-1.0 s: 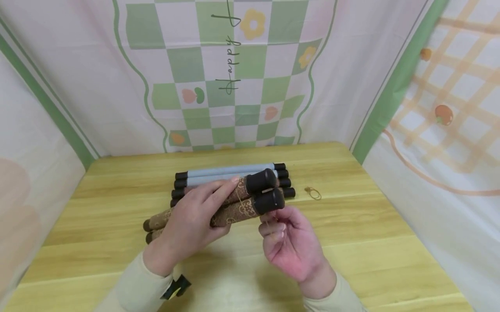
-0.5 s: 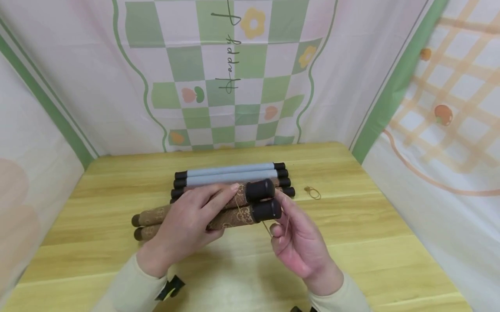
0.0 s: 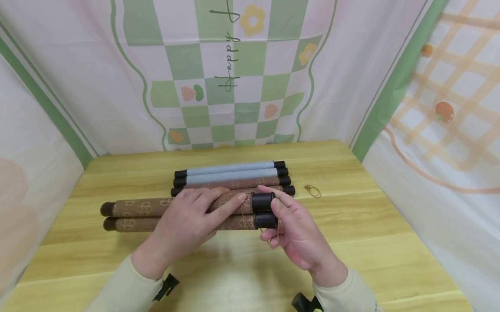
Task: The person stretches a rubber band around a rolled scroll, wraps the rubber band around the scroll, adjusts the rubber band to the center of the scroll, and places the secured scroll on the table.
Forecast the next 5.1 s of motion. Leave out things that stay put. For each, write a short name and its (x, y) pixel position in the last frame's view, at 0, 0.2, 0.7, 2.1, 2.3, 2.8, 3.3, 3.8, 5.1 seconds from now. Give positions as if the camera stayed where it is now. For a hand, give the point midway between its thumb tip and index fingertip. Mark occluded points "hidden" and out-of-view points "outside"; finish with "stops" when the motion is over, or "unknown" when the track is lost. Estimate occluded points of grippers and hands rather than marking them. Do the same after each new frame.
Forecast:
brown patterned rolled scroll: (190, 213) (187, 213) (184, 213) (180, 224) (181, 225) (182, 227) (186, 230) stops
tan rubber band: (275, 220) (272, 214) (260, 213) (254, 213) (253, 214) (247, 210) (249, 207) (250, 207) (251, 215)
right hand: (275, 194) (271, 196) (264, 201) (262, 202) (266, 204) (275, 209) (267, 211) (268, 204) (264, 211)

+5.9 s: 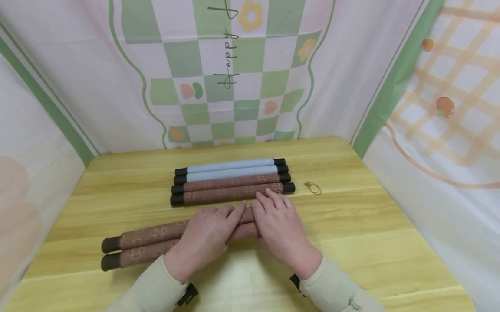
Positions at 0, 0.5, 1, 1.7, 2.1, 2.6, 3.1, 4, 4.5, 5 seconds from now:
brown patterned rolled scroll: (194, 237) (196, 239) (199, 240) (206, 238) (213, 237) (219, 234) stops
left hand: (247, 217) (248, 221) (253, 222) (247, 226) (230, 232) (217, 232) (211, 236) stops
right hand: (268, 217) (266, 215) (260, 226) (263, 231) (268, 230) (273, 229) (275, 229) (284, 226) (282, 228) (274, 230)

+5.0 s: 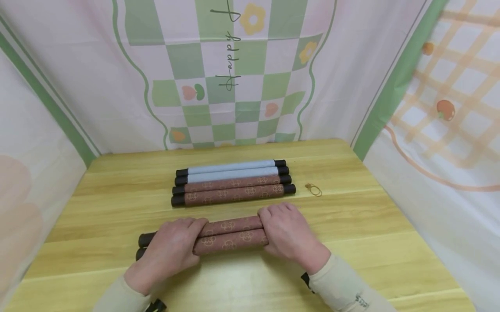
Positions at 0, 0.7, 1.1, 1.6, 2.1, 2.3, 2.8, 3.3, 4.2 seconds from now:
brown patterned rolled scroll: (220, 237) (222, 237) (226, 238) (230, 239) (229, 238) (226, 237) (224, 238) (225, 238) (231, 241)
left hand: (212, 238) (213, 240) (216, 241) (220, 241) (219, 241) (217, 240) (216, 241) (216, 241) (222, 244)
right hand: (275, 232) (270, 233) (267, 235) (266, 237) (262, 235) (271, 233) (282, 231) (277, 233) (263, 240)

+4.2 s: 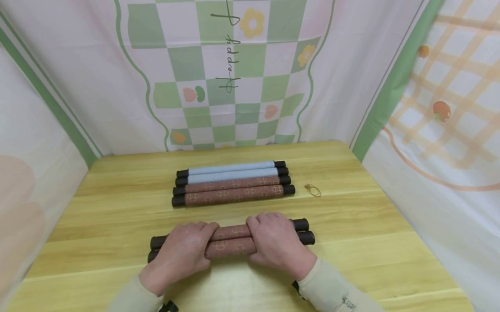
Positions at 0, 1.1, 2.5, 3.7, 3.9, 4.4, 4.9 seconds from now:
brown patterned rolled scroll: (231, 241) (234, 243) (233, 240) (238, 242) (238, 242) (241, 244) (237, 240)
right hand: (262, 240) (251, 244) (274, 236) (262, 243) (262, 243) (255, 244) (252, 240)

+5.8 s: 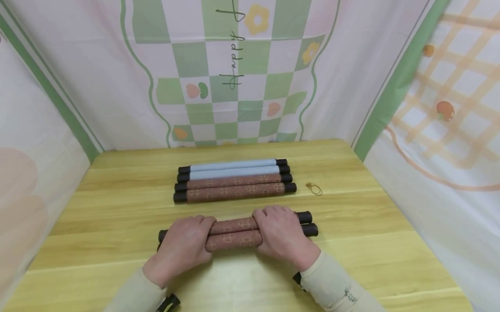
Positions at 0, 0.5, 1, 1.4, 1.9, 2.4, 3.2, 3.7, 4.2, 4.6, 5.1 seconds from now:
right hand: (269, 231) (263, 237) (259, 240) (254, 241) (251, 241) (258, 239) (255, 244) (263, 239) (264, 235) (263, 235) (257, 229)

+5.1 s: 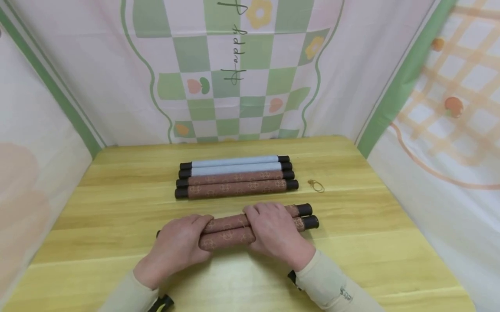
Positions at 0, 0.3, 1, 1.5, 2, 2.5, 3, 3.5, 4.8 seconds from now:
brown patterned rolled scroll: (237, 230) (226, 216) (169, 179) (122, 184) (104, 190) (100, 195) stops
tan rubber band: (244, 228) (230, 215) (173, 177) hidden hidden hidden hidden hidden hidden
left hand: (221, 235) (209, 227) (160, 206) (130, 201) (114, 210) (108, 212) (110, 215) (109, 214) (185, 208)
right hand: (258, 227) (253, 211) (256, 204) (258, 206) (259, 207) (260, 211) (261, 212) (268, 207) (318, 192)

